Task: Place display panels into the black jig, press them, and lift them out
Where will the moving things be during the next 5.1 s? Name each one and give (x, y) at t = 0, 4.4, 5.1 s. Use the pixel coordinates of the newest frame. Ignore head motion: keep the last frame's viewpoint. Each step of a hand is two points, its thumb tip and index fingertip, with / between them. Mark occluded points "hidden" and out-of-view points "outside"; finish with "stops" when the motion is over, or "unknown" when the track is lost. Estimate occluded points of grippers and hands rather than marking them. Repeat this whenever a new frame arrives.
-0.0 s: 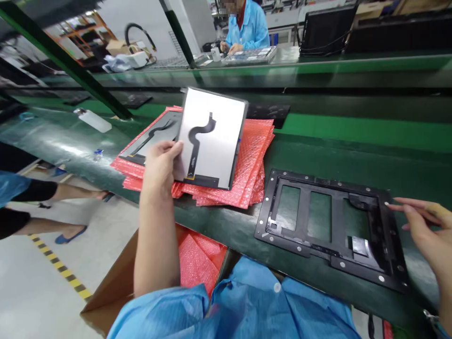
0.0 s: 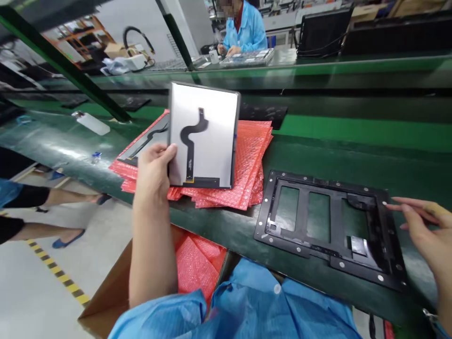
display panel with ribbon cable: (203, 137) (318, 213) (314, 213)
left hand: (181, 145)/(175, 153) (278, 214)/(288, 204) (380, 272)/(378, 253)

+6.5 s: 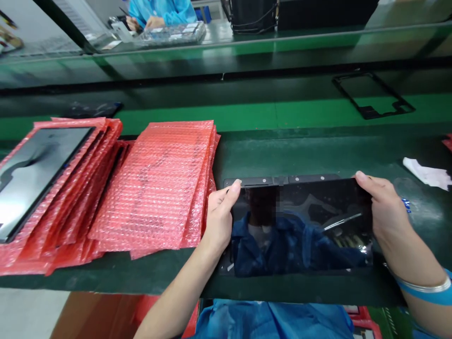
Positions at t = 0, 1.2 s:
display panel with ribbon cable: (300, 227) (293, 163)
right hand: (351, 176)/(354, 190) (344, 177)/(345, 182)

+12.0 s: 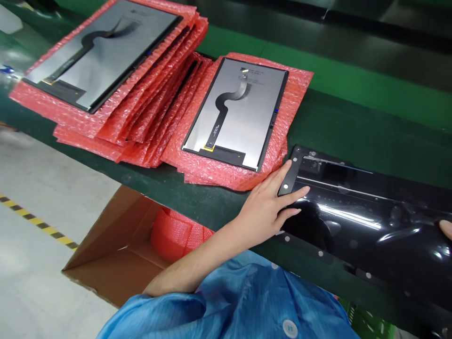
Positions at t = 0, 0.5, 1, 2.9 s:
display panel with ribbon cable: (374, 221) (361, 216) (338, 218) (400, 216)
left hand: (295, 209)/(308, 191) (296, 203)/(306, 188) (410, 313)/(408, 265) (360, 123)/(336, 132)

